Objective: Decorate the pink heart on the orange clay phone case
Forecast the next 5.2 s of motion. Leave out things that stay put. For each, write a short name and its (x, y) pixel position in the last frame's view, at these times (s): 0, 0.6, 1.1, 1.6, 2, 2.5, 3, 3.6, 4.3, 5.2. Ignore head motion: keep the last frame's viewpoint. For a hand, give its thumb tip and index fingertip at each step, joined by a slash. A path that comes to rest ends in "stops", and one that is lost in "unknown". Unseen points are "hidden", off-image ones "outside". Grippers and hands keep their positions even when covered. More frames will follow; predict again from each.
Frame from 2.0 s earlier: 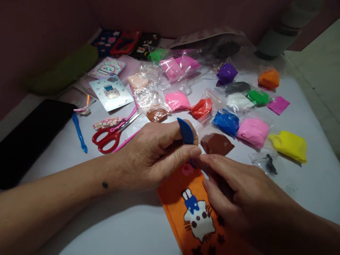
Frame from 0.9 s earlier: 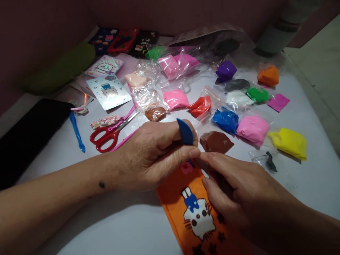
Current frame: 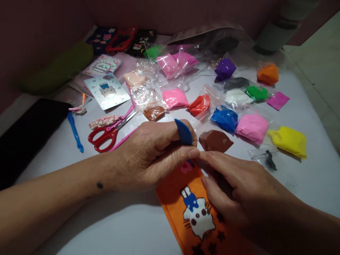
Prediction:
blue plastic sculpting knife: (188, 143) (187, 143) (188, 146) (187, 144) (188, 145) (188, 144) (189, 146) (179, 128) (180, 131) (153, 154)
orange clay phone case with cat and pink heart: (197, 212) (197, 212) (197, 212) (197, 212) (197, 212) (197, 212) (197, 212) (197, 212) (197, 212) (206, 252)
left hand: (197, 153)/(197, 158) (197, 153)/(200, 157) (197, 157)/(197, 161) (198, 155)/(199, 155) (196, 156)/(199, 160) (198, 154)/(198, 156) (198, 155)/(198, 160) (189, 132)/(184, 143) (190, 134)/(187, 145) (171, 169)/(162, 172)
right hand: (209, 175)/(191, 161) (209, 176)/(192, 166) (208, 175)/(192, 165) (210, 176)/(194, 167) (209, 175)/(191, 161) (209, 176)/(195, 167) (209, 176)/(192, 163) (208, 175)/(191, 151) (208, 176)/(191, 151) (207, 179)/(207, 180)

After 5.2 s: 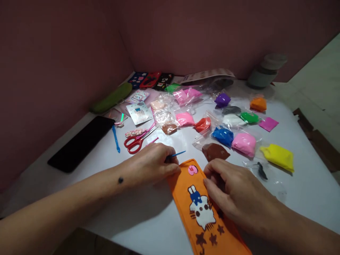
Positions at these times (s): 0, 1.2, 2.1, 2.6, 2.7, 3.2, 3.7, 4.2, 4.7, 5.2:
blue plastic sculpting knife: (168, 157) (169, 153) (176, 149) (175, 154) (174, 153) (175, 156) (174, 160) (174, 159) (175, 163) (173, 158)
orange clay phone case with cat and pink heart: (201, 210) (221, 216) (229, 216) (227, 212) stops
left hand: (180, 168)/(173, 172) (170, 151)/(174, 160) (193, 153)/(188, 154) (184, 162)/(184, 165) (183, 161)/(183, 165) (183, 164)/(184, 169) (181, 163)/(183, 173) (184, 164)/(184, 173) (182, 167)/(184, 174) (183, 163)/(183, 169)
right hand: (207, 178)/(208, 182) (208, 206)/(184, 176) (212, 202)/(187, 182) (211, 203)/(193, 188) (210, 204)/(193, 189) (210, 203)/(192, 188) (212, 205)/(189, 188) (210, 202)/(190, 187) (209, 204)/(189, 187) (210, 203)/(186, 184)

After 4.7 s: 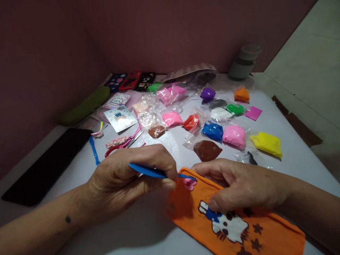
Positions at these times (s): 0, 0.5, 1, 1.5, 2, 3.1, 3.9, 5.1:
blue plastic sculpting knife: (164, 175) (161, 170) (159, 167) (159, 166) (152, 156) (157, 157) (159, 160) (159, 165)
orange clay phone case with cat and pink heart: (229, 220) (229, 218) (227, 217) (226, 217) (223, 215) stops
left hand: (173, 179)/(176, 188) (174, 174)/(174, 182) (170, 172)/(171, 181) (170, 170)/(172, 176) (160, 158)/(165, 167) (163, 160)/(166, 174) (166, 163)/(170, 173) (168, 170)/(172, 176)
right hand: (209, 214)/(185, 197) (210, 213)/(181, 193) (211, 212)/(177, 186) (210, 210)/(183, 190) (207, 207)/(177, 174) (208, 208)/(176, 174) stops

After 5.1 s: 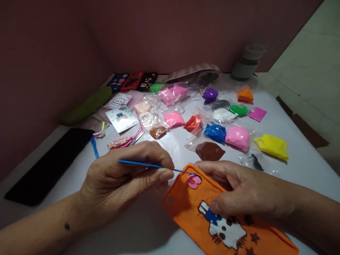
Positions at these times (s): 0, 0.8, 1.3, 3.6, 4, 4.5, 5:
blue plastic sculpting knife: (159, 166) (160, 170) (163, 176) (165, 159) (170, 168) stops
orange clay phone case with cat and pink heart: (225, 222) (225, 222) (226, 223) (217, 228) stops
tiny piece of brown clay: hidden hidden hidden (237, 183) (265, 179) (200, 232) hidden
left hand: (168, 172)/(172, 178) (173, 176)/(174, 179) (174, 182)/(178, 183) (172, 154)/(160, 168) (170, 152)/(170, 152) (214, 254)/(223, 231) unknown
right hand: (208, 214)/(177, 173) (208, 213)/(177, 179) (206, 213)/(175, 181) (249, 183)/(242, 190) (260, 174)/(260, 181) (200, 251)/outside unknown

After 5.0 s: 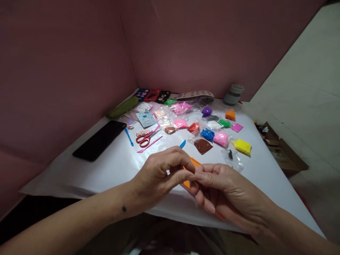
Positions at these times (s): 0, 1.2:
left hand: (193, 173)/(195, 175) (159, 166)/(157, 173)
right hand: (193, 173)/(192, 185) (209, 156)/(208, 158)

